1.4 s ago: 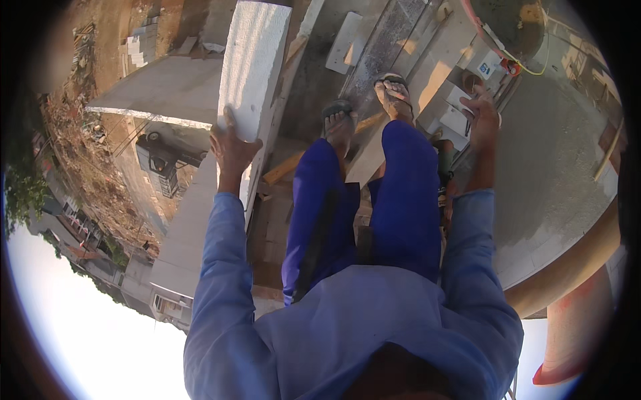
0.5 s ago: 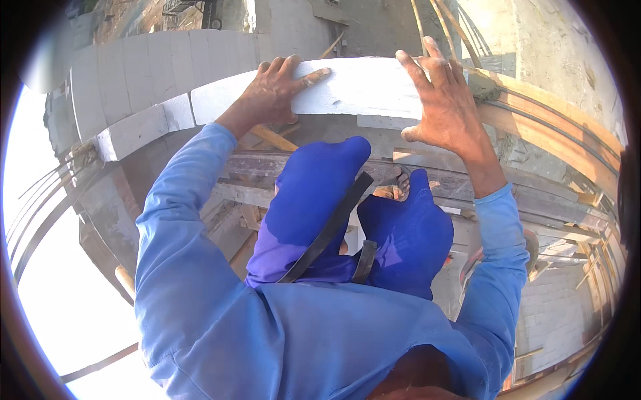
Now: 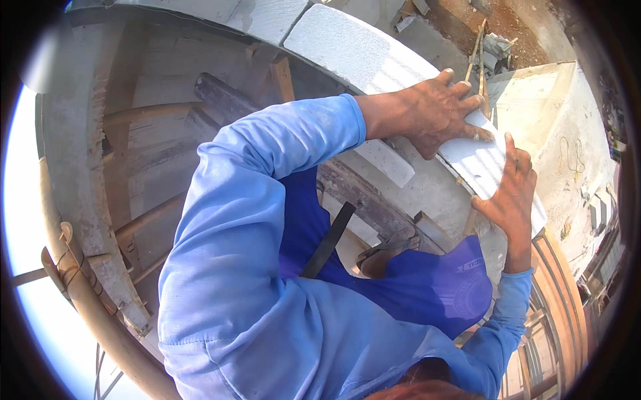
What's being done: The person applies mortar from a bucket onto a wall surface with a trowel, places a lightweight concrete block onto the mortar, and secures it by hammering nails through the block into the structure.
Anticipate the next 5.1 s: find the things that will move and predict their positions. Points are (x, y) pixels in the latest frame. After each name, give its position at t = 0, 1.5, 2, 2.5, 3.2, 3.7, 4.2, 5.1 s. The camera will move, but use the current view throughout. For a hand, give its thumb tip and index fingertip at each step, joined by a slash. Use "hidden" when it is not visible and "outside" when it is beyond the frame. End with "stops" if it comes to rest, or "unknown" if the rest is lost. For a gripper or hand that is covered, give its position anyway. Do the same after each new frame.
white lightweight concrete block: (431, 100) (439, 100) (419, 98) (407, 90) (456, 140) (459, 139) (451, 128) (448, 122)
left hand: (431, 147)/(485, 143) (420, 120)/(469, 111) (424, 111)/(456, 81) (234, 144)/(232, 113) (409, 95)/(422, 48) (404, 86)/(412, 37) (406, 95)/(416, 45) (408, 97)/(416, 45)
right hand: (482, 197)/(509, 134) (497, 199)/(513, 138) (481, 175)/(502, 108) (449, 145)/(456, 79) (520, 256)/(543, 256) (524, 208)/(543, 222) (526, 208)/(544, 216) (470, 189)/(494, 139)

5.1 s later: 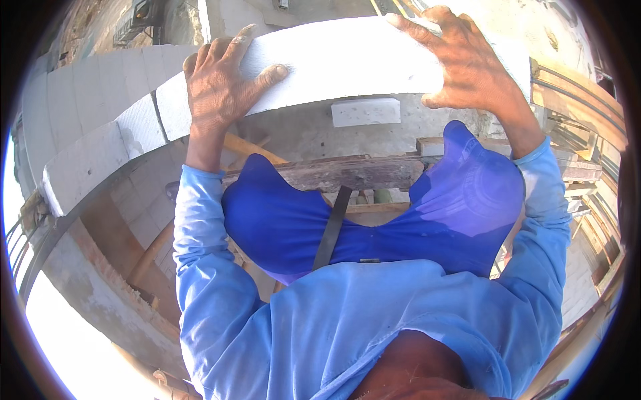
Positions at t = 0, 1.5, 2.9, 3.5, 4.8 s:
white lightweight concrete block: (340, 58) (380, 48) (447, 73) (326, 64) (315, 60)
claw hammer: hidden (474, 184) outside (263, 175) (328, 114)
left hand: (288, 76)/(249, 32) (260, 69)/(230, 33) outside (261, 180)/(261, 164) (326, 125)/(329, 111)
right hand: (426, 93)/(396, 27) (470, 196)/(477, 190) (455, 125)/(466, 47) (386, 75)/(341, 19) (376, 85)/(329, 28)

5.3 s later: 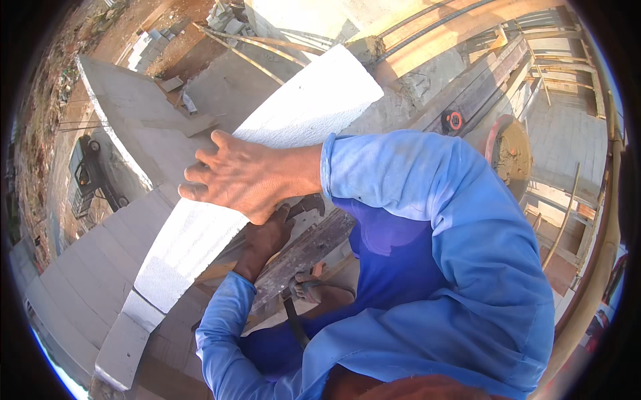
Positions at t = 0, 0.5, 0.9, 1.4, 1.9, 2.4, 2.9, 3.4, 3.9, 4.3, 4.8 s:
white lightweight concrete block: (255, 160) (227, 187) (200, 210) (206, 224) (198, 228) (206, 212) (209, 216) (211, 209) (221, 203) (221, 203) (212, 206)
claw hammer: (285, 215) (287, 205) (257, 268) (220, 319) (182, 315) (197, 338) (196, 328) (193, 321) (191, 323) (196, 318) (193, 313)
left hand: (292, 220)/(285, 206) (297, 210)/(290, 198) (265, 275)/(258, 273) (217, 319)/(239, 316) (174, 317)/(196, 310) (182, 340)/(205, 331) (180, 328)/(203, 319) (175, 323)/(199, 315) (174, 325)/(192, 315) (179, 321)/(197, 312) (177, 314)/(201, 306)
right hand: (252, 197)/(193, 188) (245, 183)/(189, 177) (265, 186)/(189, 168) (234, 218)/(164, 213) (233, 219)/(163, 215) (238, 222)/(167, 215) (240, 232)/(168, 222) (236, 233)/(170, 223) (227, 227)/(169, 224) (227, 228)/(169, 225) (226, 235)/(171, 227)

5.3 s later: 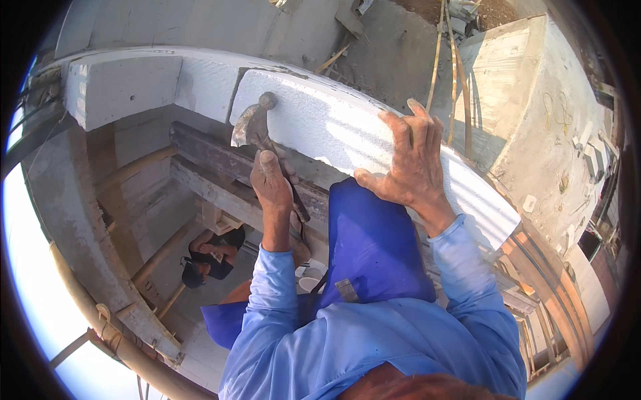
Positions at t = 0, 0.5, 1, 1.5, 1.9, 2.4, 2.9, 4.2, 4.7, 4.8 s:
white lightweight concrete block: (376, 140) (368, 131) (370, 130) (364, 135) (388, 141) (423, 177) (433, 176) (470, 180) (451, 155) (451, 163)
claw hammer: (272, 155) (300, 162) (326, 143) (314, 149) (269, 168) (375, 146) (390, 218) hidden hidden hidden
left hand: (263, 151)/(285, 156) (282, 161)/(310, 158) (306, 141)/(331, 138) (298, 142)/(322, 140) (247, 170)/(275, 159) (458, 127)/(418, 103) (387, 231)/(389, 204) (350, 182)/(339, 167) (347, 206)/(344, 191) (357, 213)/(358, 198)
right hand: (361, 172)/(385, 113) (385, 164)/(388, 93) (388, 159)/(390, 87) (386, 163)/(384, 94) (368, 159)/(369, 95) (453, 224)/(482, 171) (460, 211)/(489, 172) (453, 208)/(457, 186) (424, 193)/(432, 173) (432, 188)/(444, 168)

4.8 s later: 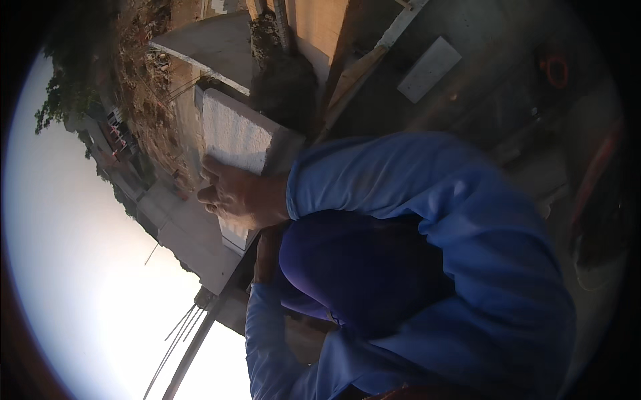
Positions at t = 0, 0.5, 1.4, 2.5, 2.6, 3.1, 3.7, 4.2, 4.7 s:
white lightweight concrete block: (242, 155) (240, 183) (246, 197) (247, 198) (247, 200) (245, 193) (247, 187) (242, 189) (238, 215)
claw hammer: hidden (247, 262) (260, 246) (307, 185) (305, 182) (301, 189) (232, 239) (239, 227) (233, 264)
left hand: (291, 235)/(290, 223) (256, 269)/(255, 262) (264, 255)/(262, 243) (307, 193)/(302, 184) (307, 192)/(303, 184) (307, 197)/(301, 186) (232, 248)/(243, 234) (243, 234)/(254, 230) (232, 268)/(249, 265)
right hand: (244, 200)/(224, 193) (249, 187)/(214, 187) (263, 191)/(225, 172) (262, 192)/(223, 173) (261, 194)/(223, 174) (262, 175)/(218, 184) (266, 172)/(217, 183) (265, 175)/(215, 186) (253, 220)/(218, 211)

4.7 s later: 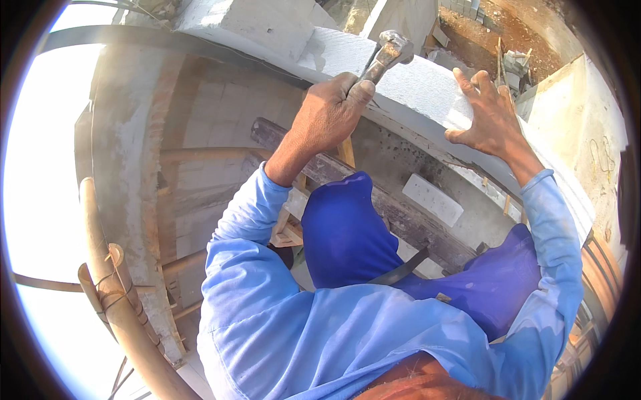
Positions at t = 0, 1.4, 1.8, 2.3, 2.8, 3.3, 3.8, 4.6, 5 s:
white lightweight concrete block: (466, 115) (482, 127) (496, 138) (504, 147) (504, 145) (501, 142) (502, 147) (534, 166) (536, 172)
claw hammer: (369, 78) (344, 93) (352, 86) (396, 90) (400, 100) (411, 110) (414, 139) (412, 139) (409, 131)
left hand: (373, 81)/(354, 105) (350, 91)/(344, 116) (357, 87)/(345, 110) (402, 88)/(388, 109) (410, 102)/(383, 118) (419, 111)/(401, 138) (425, 138)/(410, 161) (417, 124)/(413, 152) (416, 119)/(407, 143)
right hand: (457, 135)/(460, 73) (452, 139)/(457, 75) (455, 139)/(459, 79) (515, 187)/(524, 145) (517, 154)/(528, 122) (498, 138)/(509, 115) (497, 142)/(508, 117) (496, 139)/(504, 131) (494, 135)/(504, 126)

